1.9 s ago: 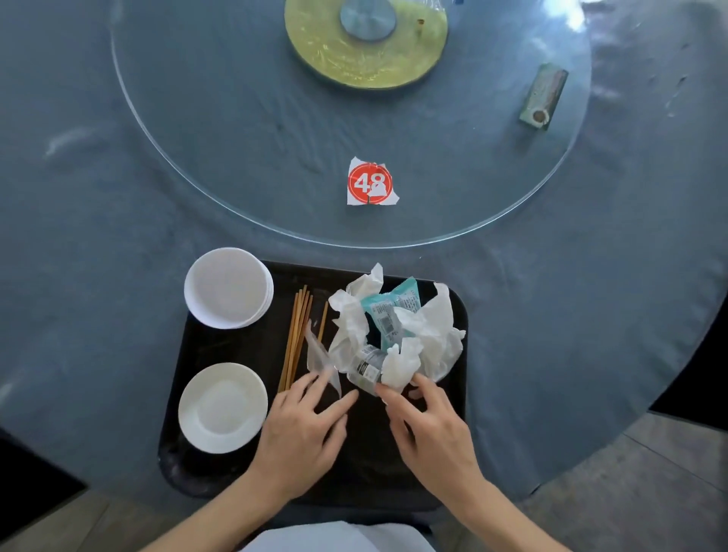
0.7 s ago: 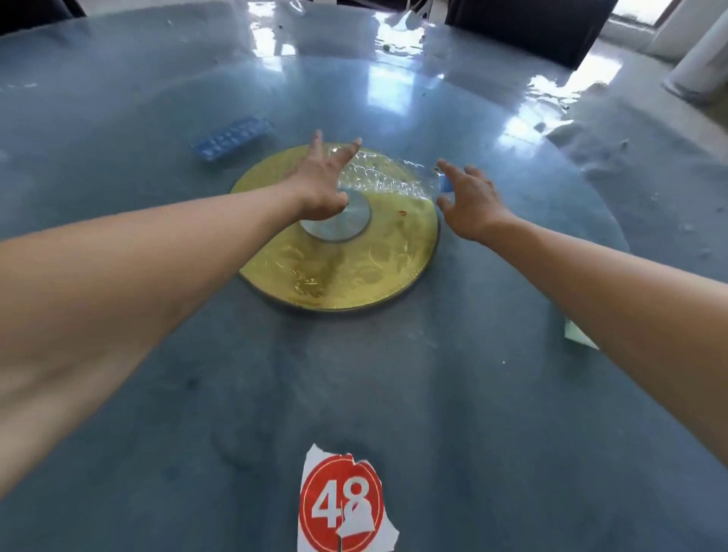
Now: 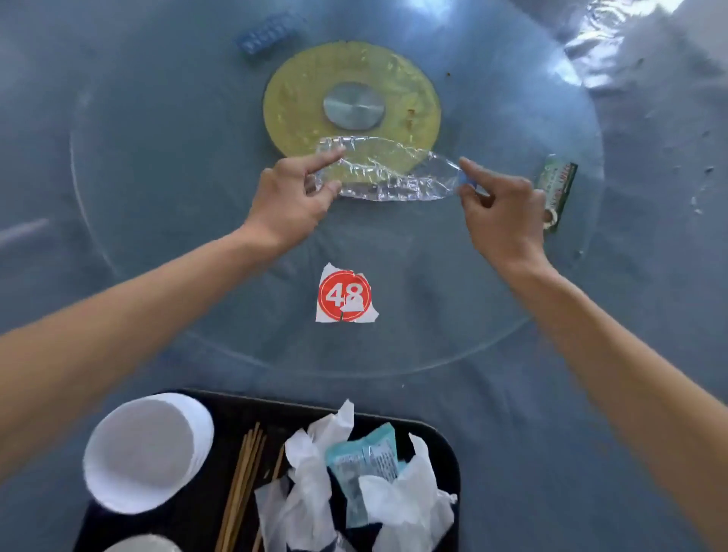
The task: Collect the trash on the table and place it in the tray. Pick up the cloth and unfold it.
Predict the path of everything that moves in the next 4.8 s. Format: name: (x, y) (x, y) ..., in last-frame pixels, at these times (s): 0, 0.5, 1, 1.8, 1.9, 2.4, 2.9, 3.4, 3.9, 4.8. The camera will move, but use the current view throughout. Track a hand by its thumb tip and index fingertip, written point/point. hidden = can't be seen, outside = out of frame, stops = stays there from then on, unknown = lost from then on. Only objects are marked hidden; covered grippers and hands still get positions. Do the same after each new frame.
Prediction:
clear plastic bottle with blue cap: (389, 171) outside outside outside stops
left hand: (335, 180)/(342, 145) outside outside outside unknown
right hand: (467, 185)/(466, 158) outside outside outside unknown

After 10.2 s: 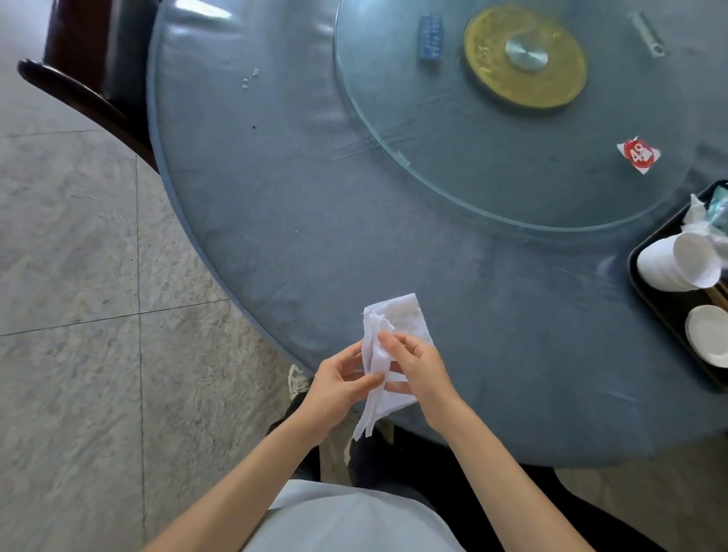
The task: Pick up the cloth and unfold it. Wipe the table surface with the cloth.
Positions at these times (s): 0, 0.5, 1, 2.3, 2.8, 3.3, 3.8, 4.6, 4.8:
white cloth: (390, 353) (394, 360) (416, 350) (382, 321) (315, 236) (255, 132) (241, 44) outside outside
left hand: (386, 373)/(385, 341) (392, 363)/(395, 345) (322, 336)/(332, 349) (367, 337)/(350, 311) (297, 246)/(286, 222) (241, 131)/(235, 110) (225, 39)/(224, 21) outside outside
right hand: (381, 335)/(373, 341) (379, 330)/(381, 347) (507, 309)/(514, 329) (380, 344)/(385, 301) (311, 254)/(320, 213) (250, 142)/(267, 111) (231, 49)/(252, 29) outside outside

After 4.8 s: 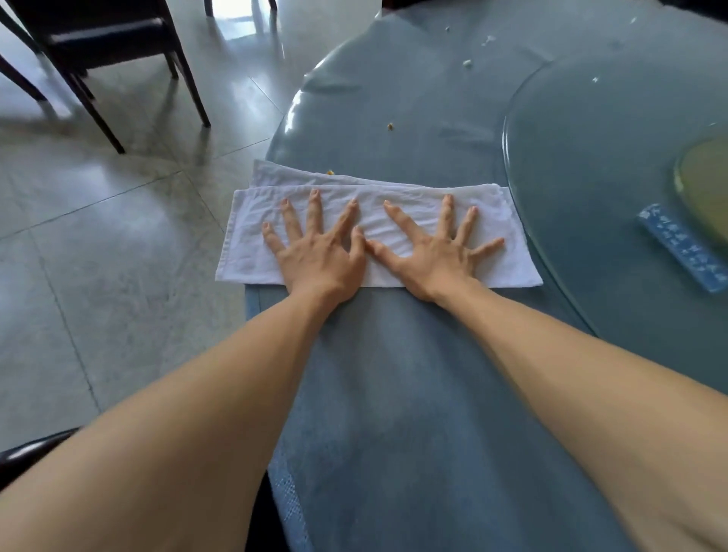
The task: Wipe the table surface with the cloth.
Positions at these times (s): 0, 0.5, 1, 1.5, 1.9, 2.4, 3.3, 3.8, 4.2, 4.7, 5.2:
white cloth: (379, 230) (372, 151) (376, 143) (373, 133) (383, 112) (416, 68) (486, 15) (514, 7) (531, 3) (545, 2) (569, 7)
left hand: (358, 227)/(350, 195) (355, 144)/(357, 123) (363, 131)/(367, 112) (365, 143)/(371, 113) (376, 134)/(385, 94) (408, 78)/(418, 48) (475, 18)/(493, 4) (501, 9)/outside (519, 1)/outside outside (558, 1)/outside
right hand: (368, 240)/(393, 200) (361, 157)/(390, 132) (367, 145)/(396, 123) (364, 165)/(395, 123) (372, 138)/(406, 100) (405, 82)/(437, 62) (476, 19)/(506, 16) (504, 11)/(533, 8) (521, 5)/(553, 5) (536, 0)/(569, 7) (562, 9)/(592, 13)

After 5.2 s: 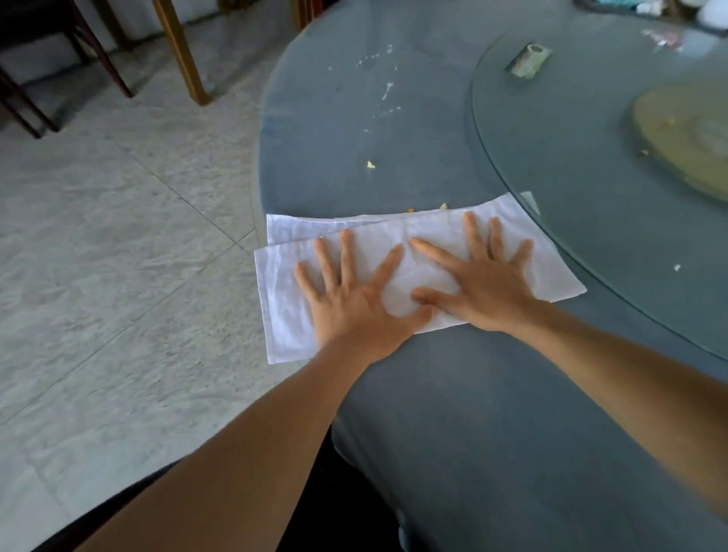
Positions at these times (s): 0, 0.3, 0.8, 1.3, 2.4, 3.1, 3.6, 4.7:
white cloth: (409, 275) (390, 241) (362, 183) (361, 127) (400, 28) outside outside outside
left hand: (435, 302)/(396, 240) (410, 268)/(382, 210) (375, 203)/(360, 154) (367, 143)/(361, 105) (393, 35)/(401, 16) outside outside outside
right hand: (416, 290)/(420, 238) (396, 255)/(406, 210) (362, 188)/(380, 156) (359, 128)/(381, 103) (392, 26)/(419, 20) outside outside outside

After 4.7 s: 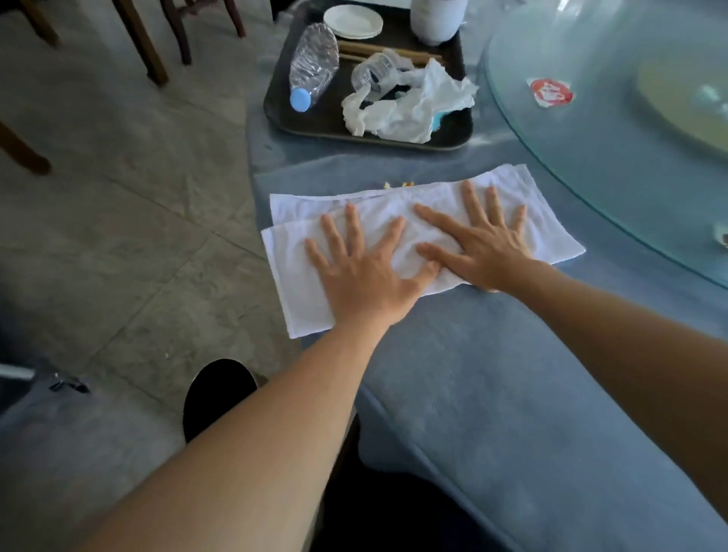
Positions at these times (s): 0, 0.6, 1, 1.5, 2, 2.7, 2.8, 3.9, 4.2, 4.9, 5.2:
white cloth: (412, 242) (405, 239) (409, 233) (418, 222) (417, 228) (468, 165) (497, 126) (544, 138) (631, 121) (577, 272) (598, 276)
left hand: (438, 258)/(396, 213) (429, 258)/(396, 219) (426, 267)/(397, 224) (391, 228)/(381, 213) (376, 199)/(370, 193) (445, 135)/(450, 148) (467, 88)/(466, 114) (523, 82)/(517, 83) (588, 72)/(584, 49) (491, 242)/(500, 236) (576, 218)/(581, 211)
right hand: (421, 246)/(422, 204) (420, 241)/(422, 198) (422, 241)/(426, 196) (443, 240)/(481, 217) (451, 249)/(482, 282) (542, 199)/(536, 187) (592, 165)/(586, 153) (652, 182)/(692, 171) (707, 176)/(724, 164) (582, 376)/(586, 350) (665, 329)/(676, 323)

